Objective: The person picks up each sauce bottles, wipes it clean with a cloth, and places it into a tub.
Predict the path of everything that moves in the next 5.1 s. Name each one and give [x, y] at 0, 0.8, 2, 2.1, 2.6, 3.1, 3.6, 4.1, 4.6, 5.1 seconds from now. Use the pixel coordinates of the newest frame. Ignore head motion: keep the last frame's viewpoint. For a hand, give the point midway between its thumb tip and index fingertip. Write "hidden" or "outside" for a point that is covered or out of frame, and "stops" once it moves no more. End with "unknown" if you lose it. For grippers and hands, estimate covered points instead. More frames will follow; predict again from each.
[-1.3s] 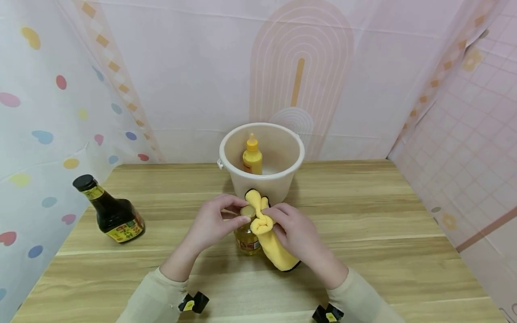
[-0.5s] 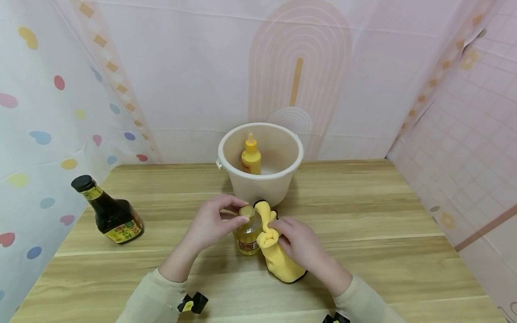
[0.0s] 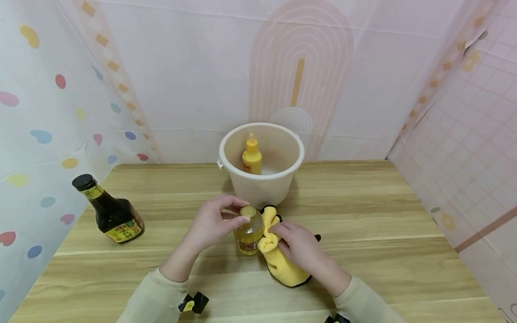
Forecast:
yellow cloth with black trim: [279, 252] [283, 245] [275, 243] [275, 243] [277, 249] [279, 255] [280, 256] [280, 256] [283, 255] [270, 243]
right hand: [262, 234] [267, 221] [258, 221] [259, 222] [261, 231] [262, 237] [262, 239] [261, 239] [265, 231] [253, 223]

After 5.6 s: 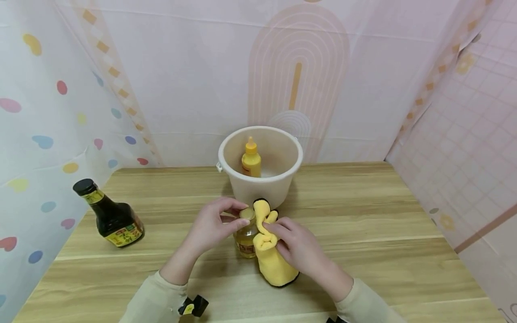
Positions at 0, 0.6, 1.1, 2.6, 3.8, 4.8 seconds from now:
yellow cloth with black trim: [273, 249] [277, 256] [279, 260] [296, 257] [313, 252] [311, 251]
right hand: [258, 232] [262, 237] [261, 241] [278, 238] [299, 232] [297, 233]

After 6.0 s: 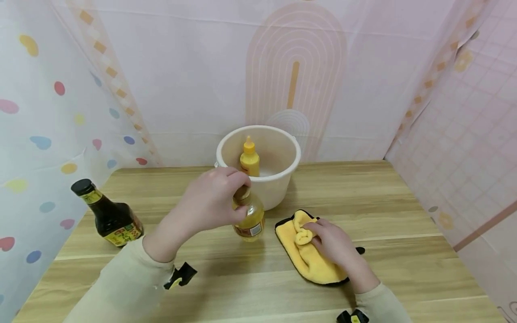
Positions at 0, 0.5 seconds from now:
clear sauce bottle with gold cap: [249, 216] [251, 182]
left hand: [233, 198] [235, 161]

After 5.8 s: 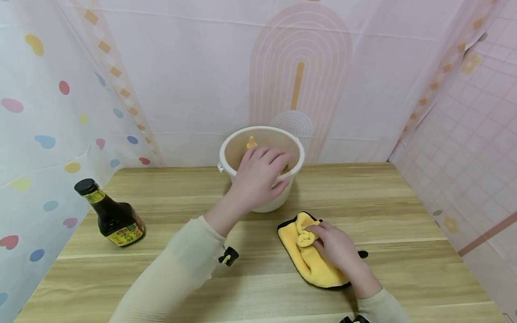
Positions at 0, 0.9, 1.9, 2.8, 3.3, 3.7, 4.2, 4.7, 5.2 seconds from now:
dark sauce bottle with black cap: [115, 218] [115, 218] [115, 218] [115, 218] [115, 217] [116, 218] [116, 218] [115, 218] [127, 218]
left hand: [276, 168] [216, 188] [96, 169] [73, 184] [82, 189] [82, 188] [84, 188] [86, 189] [96, 188]

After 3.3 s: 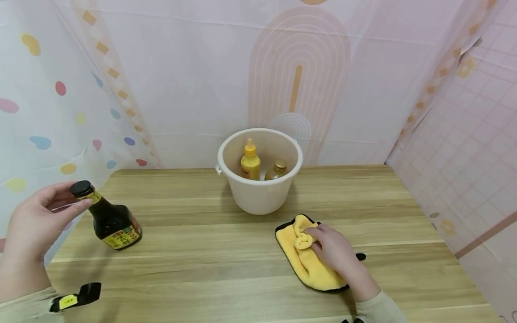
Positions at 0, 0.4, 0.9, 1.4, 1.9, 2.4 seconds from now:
dark sauce bottle with black cap: [111, 220] [112, 221] [112, 221] [111, 220] [123, 220] [162, 219]
left hand: [77, 191] [77, 189] [80, 190] [82, 191] [92, 190] [133, 191]

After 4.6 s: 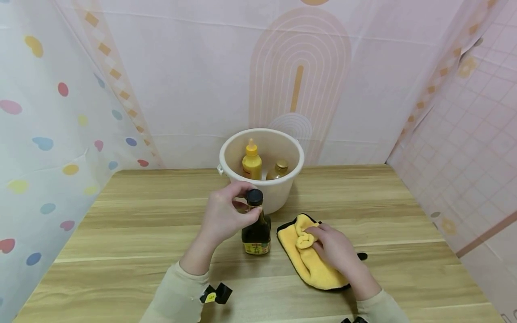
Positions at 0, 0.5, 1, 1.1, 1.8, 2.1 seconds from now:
yellow cloth with black trim: [313, 255] [312, 255] [312, 254] [312, 251] [301, 230] [291, 229]
right hand: [296, 237] [297, 237] [300, 233] [303, 229] [297, 212] [287, 210]

